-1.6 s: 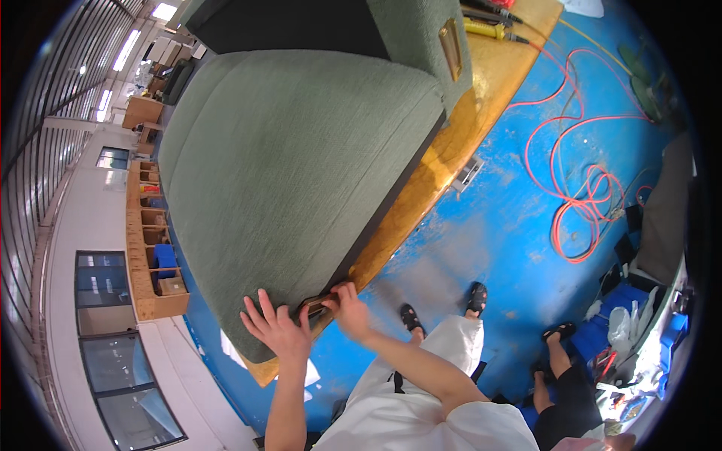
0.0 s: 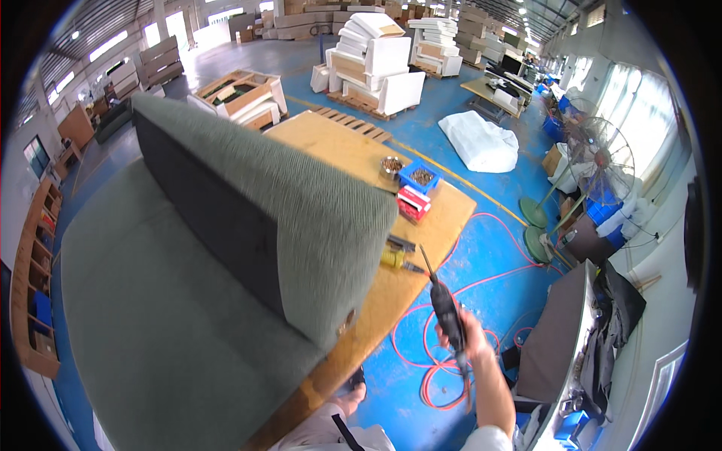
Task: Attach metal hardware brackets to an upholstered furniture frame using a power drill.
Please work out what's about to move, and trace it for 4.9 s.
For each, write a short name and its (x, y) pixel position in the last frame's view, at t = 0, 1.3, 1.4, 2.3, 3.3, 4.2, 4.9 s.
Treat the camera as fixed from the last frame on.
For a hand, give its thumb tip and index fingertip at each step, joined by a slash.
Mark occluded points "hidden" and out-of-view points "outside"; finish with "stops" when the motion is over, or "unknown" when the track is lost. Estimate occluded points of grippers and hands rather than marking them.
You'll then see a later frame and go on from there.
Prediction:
black power drill: (448, 316) outside outside outside outside outside outside
right hand: (454, 310)/(435, 316) outside outside outside outside outside outside

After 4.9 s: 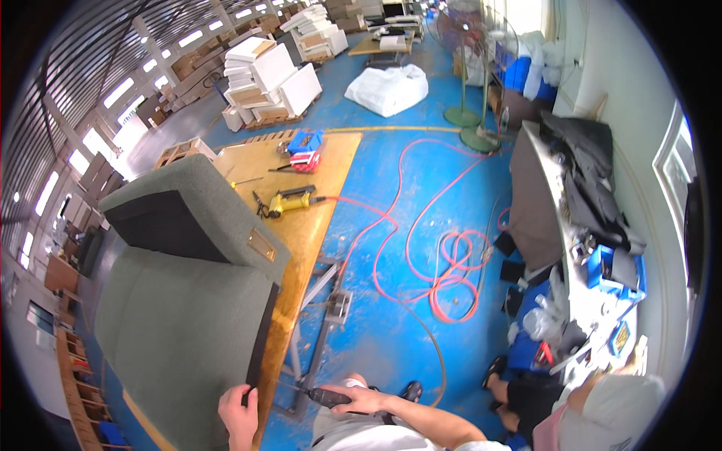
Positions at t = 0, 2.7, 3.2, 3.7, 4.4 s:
black power drill: (333, 398) (415, 224) stops
right hand: (335, 412)/(323, 387) (406, 222)/(425, 222) stops

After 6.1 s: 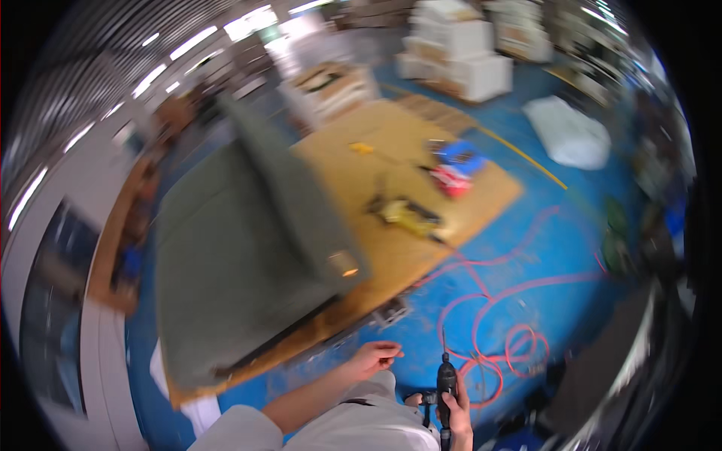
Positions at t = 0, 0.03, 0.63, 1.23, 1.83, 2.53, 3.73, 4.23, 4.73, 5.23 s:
black power drill: (447, 389) (434, 384) (294, 419) (272, 433) (253, 422) (253, 425) (256, 421) (256, 418) (264, 415) (326, 415)
left hand: (389, 346)/(394, 344) (377, 350)/(382, 347) (252, 377)/(256, 373) (241, 396)/(244, 394) (231, 383)/(237, 382) (228, 393)/(232, 390) (240, 381)/(246, 383) (240, 380)/(246, 382) (247, 384)/(252, 385) (282, 384)/(285, 385)
right hand: (439, 393)/(448, 370) (430, 393)/(437, 368) (294, 429)/(294, 405) (271, 443)/(273, 420) (249, 433)/(255, 412) (250, 437)/(256, 415) (251, 429)/(262, 410) (250, 427)/(260, 406) (259, 426)/(265, 405) (318, 425)/(331, 403)

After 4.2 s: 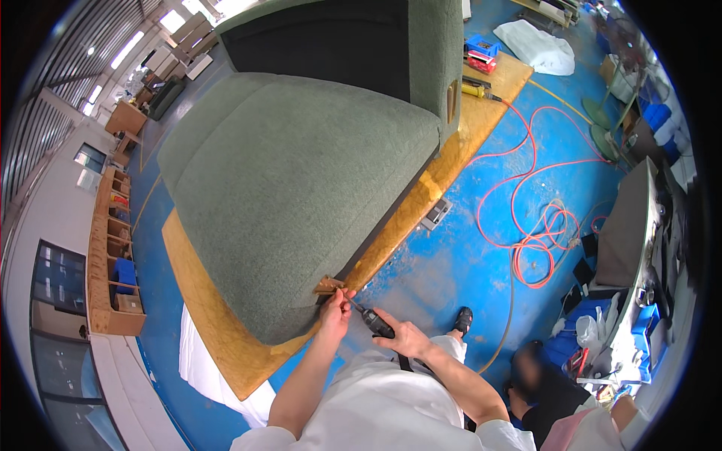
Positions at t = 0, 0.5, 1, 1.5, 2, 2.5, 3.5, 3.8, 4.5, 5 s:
black power drill: (380, 326) (387, 319) (476, 278) (511, 188) (510, 166) (505, 163) (497, 137) (504, 142) (514, 167) (496, 151)
left hand: (337, 288)/(345, 289) (344, 294)/(348, 294) (407, 265)/(408, 267) (454, 143)/(457, 148) (453, 135)/(456, 141) (452, 129)/(458, 136) (444, 118)/(450, 120) (446, 133)/(448, 131) (455, 136)/(459, 141) (440, 128)/(445, 130)
right hand: (376, 342)/(380, 309) (385, 337)/(384, 306) (475, 291)/(474, 265) (517, 198)/(502, 178) (518, 174)/(502, 158) (513, 171)/(497, 156) (502, 147)/(489, 126) (512, 153)/(497, 133) (521, 175)/(504, 159) (499, 157)/(487, 142)

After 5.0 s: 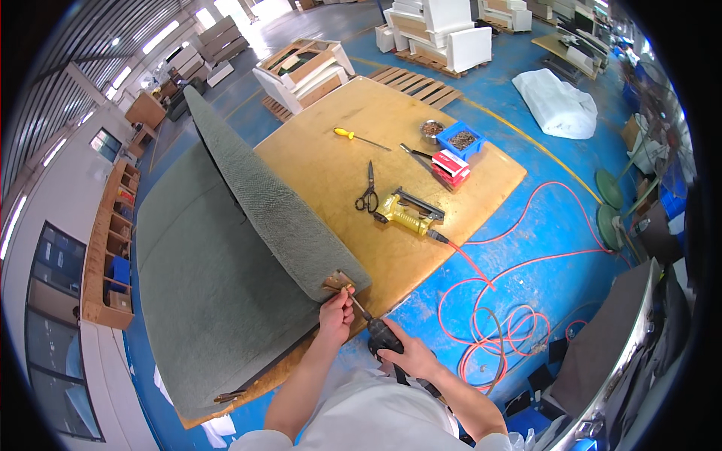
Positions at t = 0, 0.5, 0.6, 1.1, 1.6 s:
black power drill: (386, 339) (384, 335) (384, 335) (427, 338) (477, 223)
left hand: (344, 289)/(351, 290) (342, 290)/(349, 292) (342, 291)/(349, 292) (374, 319)/(379, 321) (389, 304)/(387, 303)
right hand: (380, 353)/(387, 320) (380, 350)/(386, 315) (380, 351)/(385, 316) (431, 342)/(426, 319) (473, 220)/(473, 204)

